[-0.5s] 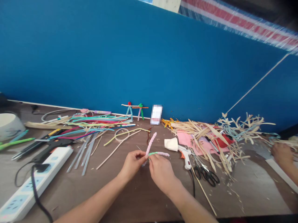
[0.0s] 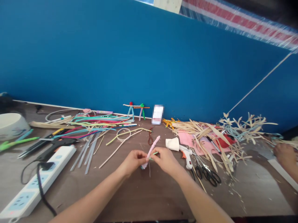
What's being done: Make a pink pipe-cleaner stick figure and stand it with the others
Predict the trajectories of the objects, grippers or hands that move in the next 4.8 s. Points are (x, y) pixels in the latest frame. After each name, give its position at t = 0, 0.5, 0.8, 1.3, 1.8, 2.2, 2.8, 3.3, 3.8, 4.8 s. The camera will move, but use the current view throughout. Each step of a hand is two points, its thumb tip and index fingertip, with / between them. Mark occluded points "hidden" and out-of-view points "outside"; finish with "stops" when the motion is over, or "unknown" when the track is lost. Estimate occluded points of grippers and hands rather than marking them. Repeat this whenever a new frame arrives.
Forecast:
pink and green pipe-cleaner figure with thin wire arms: (148, 157) (150, 160) (148, 153) (146, 148) (147, 151) (147, 151) (146, 154) (145, 147) stops
left hand: (151, 159)/(149, 161) (151, 163)/(150, 162) (149, 155)/(148, 154) (148, 149)/(146, 149) (150, 154)/(148, 153) (150, 155)/(148, 156) (147, 158)/(146, 156) (146, 149)/(145, 148) (148, 149)/(146, 148) (146, 150)/(148, 145)
right hand: (152, 156)/(150, 156) (151, 158)/(150, 157) (149, 154)/(153, 155) (150, 152)/(149, 155) (151, 152)/(149, 153) (150, 151)/(148, 152) (148, 152)/(148, 153) (147, 151)/(147, 156) (150, 153)/(147, 153) (151, 150)/(147, 150)

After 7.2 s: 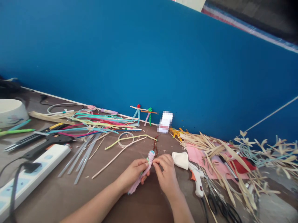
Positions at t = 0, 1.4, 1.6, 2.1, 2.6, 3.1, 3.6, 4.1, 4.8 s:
pink and green pipe-cleaner figure with thin wire arms: (149, 165) (148, 179) (148, 180) (148, 182) (148, 180) (148, 181) (147, 177) (148, 174) (150, 174)
left hand: (151, 163)/(149, 171) (151, 172)/(148, 180) (150, 172)/(148, 178) (149, 176)/(152, 182) (150, 173)/(152, 181) (152, 177)/(152, 182) (151, 172)/(150, 177) (153, 171)/(153, 175) (153, 174)/(150, 173)
right hand: (156, 163)/(153, 165) (152, 178)/(152, 173) (152, 179)/(152, 175) (152, 180)/(152, 177) (152, 178)/(151, 175) (152, 178)/(150, 174) (151, 174)/(148, 163) (152, 168)/(150, 166) (151, 169)/(152, 170)

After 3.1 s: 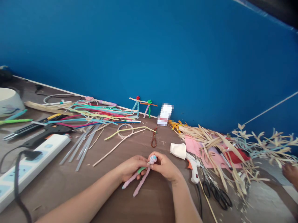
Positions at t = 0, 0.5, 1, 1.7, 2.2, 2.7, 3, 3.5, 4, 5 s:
pink and green pipe-cleaner figure with thin wire arms: (147, 169) (146, 166) (147, 163) (149, 163) (147, 163) (145, 155) (146, 156) (145, 156) (143, 158) (147, 156)
left hand: (151, 166)/(151, 169) (150, 161)/(149, 165) (152, 160)/(152, 164) (152, 162)/(149, 161) (150, 158)/(148, 161) (146, 151)/(144, 153) (148, 153)/(146, 154) (146, 153)/(145, 152) (146, 155)/(144, 155) (148, 155)/(149, 152)
right hand: (150, 166)/(149, 162) (150, 163)/(147, 153) (151, 157)/(149, 155) (150, 158)/(151, 159) (150, 159)/(149, 158) (153, 153)/(153, 151) (149, 153)/(149, 157) (148, 154)/(148, 156) (148, 157)/(147, 158) (151, 151)/(150, 155)

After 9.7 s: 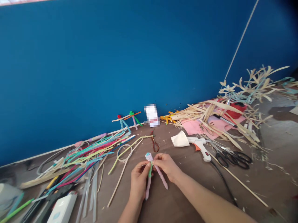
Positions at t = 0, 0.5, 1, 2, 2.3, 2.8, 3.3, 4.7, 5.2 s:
pink and green pipe-cleaner figure with thin wire arms: (151, 165) (152, 164) (149, 168) (148, 170) (148, 170) (148, 170) (148, 171) (152, 166) (152, 163)

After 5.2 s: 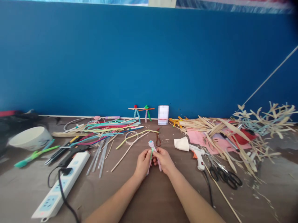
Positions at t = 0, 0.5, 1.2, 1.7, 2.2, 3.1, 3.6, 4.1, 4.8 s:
pink and green pipe-cleaner figure with thin wire arms: (153, 153) (149, 151) (154, 151) (153, 153) (152, 152) (156, 159) (155, 159) (156, 159) (158, 162)
left hand: (152, 151)/(154, 152) (148, 149)/(151, 151) (156, 152)/(159, 150) (154, 151)/(155, 149) (153, 152)/(155, 154) (156, 158)/(158, 162) (156, 158)/(159, 163) (157, 158)/(160, 164) (158, 161)/(160, 168)
right hand: (151, 152)/(153, 154) (149, 157)/(148, 155) (157, 168)/(157, 151) (155, 167)/(154, 171) (163, 156)/(161, 155) (158, 159)/(155, 160) (156, 158)/(156, 159) (157, 157)/(157, 157) (157, 158)/(157, 162)

